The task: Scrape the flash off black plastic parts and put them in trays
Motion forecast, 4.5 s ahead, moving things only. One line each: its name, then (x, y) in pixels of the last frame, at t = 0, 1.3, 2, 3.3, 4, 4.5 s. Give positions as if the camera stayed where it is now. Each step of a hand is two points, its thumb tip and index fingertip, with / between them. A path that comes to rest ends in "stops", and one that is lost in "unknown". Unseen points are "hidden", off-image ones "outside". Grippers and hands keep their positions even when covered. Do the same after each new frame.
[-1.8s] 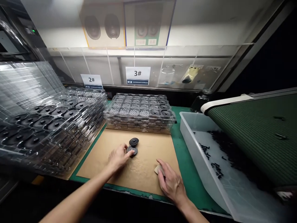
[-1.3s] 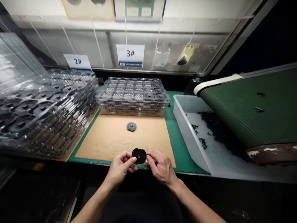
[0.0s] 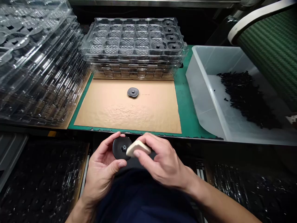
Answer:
black oval plastic part: (123, 148) (120, 152) (123, 156) (117, 145) (122, 152) (123, 158)
cream wedge-shaped scraper: (137, 148) (135, 148) (131, 147) (131, 142) (127, 144) (127, 148)
left hand: (126, 157)/(117, 134) (110, 143)/(122, 137) (116, 147)/(127, 139) (110, 144)/(112, 132) (116, 146)/(123, 140) (118, 146)/(126, 144)
right hand: (138, 148)/(135, 151) (134, 150)/(137, 157) (133, 152)/(128, 154) (129, 145)/(133, 152) (127, 150)/(128, 152) (128, 149)/(126, 151)

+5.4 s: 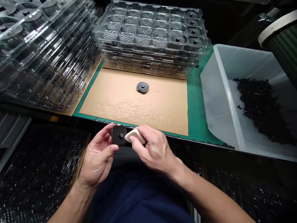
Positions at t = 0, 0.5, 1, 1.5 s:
black oval plastic part: (120, 135) (128, 152) (129, 146) (128, 144)
cream wedge-shaped scraper: (135, 136) (130, 137) (137, 162) (139, 161)
left hand: (120, 142)/(113, 124) (120, 145)/(128, 135) (131, 139)/(131, 133) (139, 143)/(132, 131)
right hand: (134, 137)/(138, 144) (133, 139)/(129, 135) (134, 148)/(142, 159) (139, 144)/(138, 157)

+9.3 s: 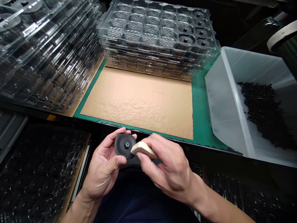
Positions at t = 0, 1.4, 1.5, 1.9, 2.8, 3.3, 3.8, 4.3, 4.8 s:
black oval plastic part: (126, 146) (125, 147) (126, 148) (126, 151) (130, 161) (134, 173) (130, 153) (130, 150) (128, 151)
cream wedge-shaped scraper: (143, 149) (140, 148) (141, 143) (141, 158) (136, 154) (133, 168) (139, 144) (137, 142) (135, 144)
left hand: (126, 154)/(123, 129) (116, 138)/(123, 130) (119, 139)/(126, 133) (119, 139)/(128, 135) (124, 144)/(136, 147) (131, 148)/(142, 164) (126, 144)/(131, 137) (124, 144)/(129, 136) (123, 145)/(130, 137)
right hand: (143, 150)/(140, 153) (140, 150)/(141, 154) (142, 148)/(143, 153) (140, 156)/(147, 162) (139, 156)/(133, 152) (137, 166)/(128, 162) (140, 145)/(140, 151) (138, 145)/(137, 146) (137, 145)/(136, 147)

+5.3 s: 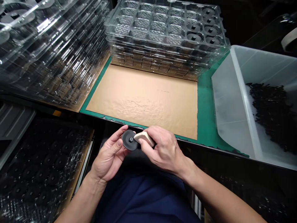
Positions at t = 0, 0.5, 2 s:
black oval plastic part: (130, 140) (128, 137) (143, 139)
cream wedge-shaped scraper: (143, 138) (143, 135) (171, 107)
left hand: (125, 139)/(127, 128) (125, 142)/(120, 124) (154, 141)/(145, 129)
right hand: (141, 140)/(146, 146) (142, 136)/(146, 144) (152, 144)/(145, 158)

